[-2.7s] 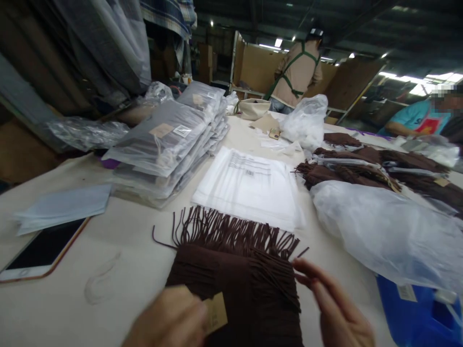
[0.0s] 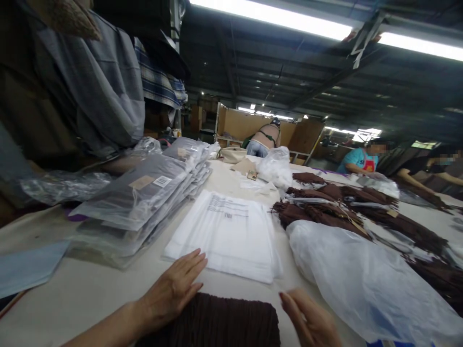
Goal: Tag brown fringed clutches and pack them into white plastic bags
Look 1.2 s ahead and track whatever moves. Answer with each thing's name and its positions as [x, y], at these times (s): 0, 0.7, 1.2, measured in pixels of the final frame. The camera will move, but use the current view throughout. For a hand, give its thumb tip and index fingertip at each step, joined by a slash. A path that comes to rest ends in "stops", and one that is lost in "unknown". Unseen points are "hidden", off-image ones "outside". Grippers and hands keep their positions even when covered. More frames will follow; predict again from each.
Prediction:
left hand: [194, 284]/[209, 265] [221, 249]/[224, 232] [172, 240]/[176, 247]
right hand: [268, 289]/[263, 292] [241, 241]/[233, 235] [271, 268]/[258, 257]

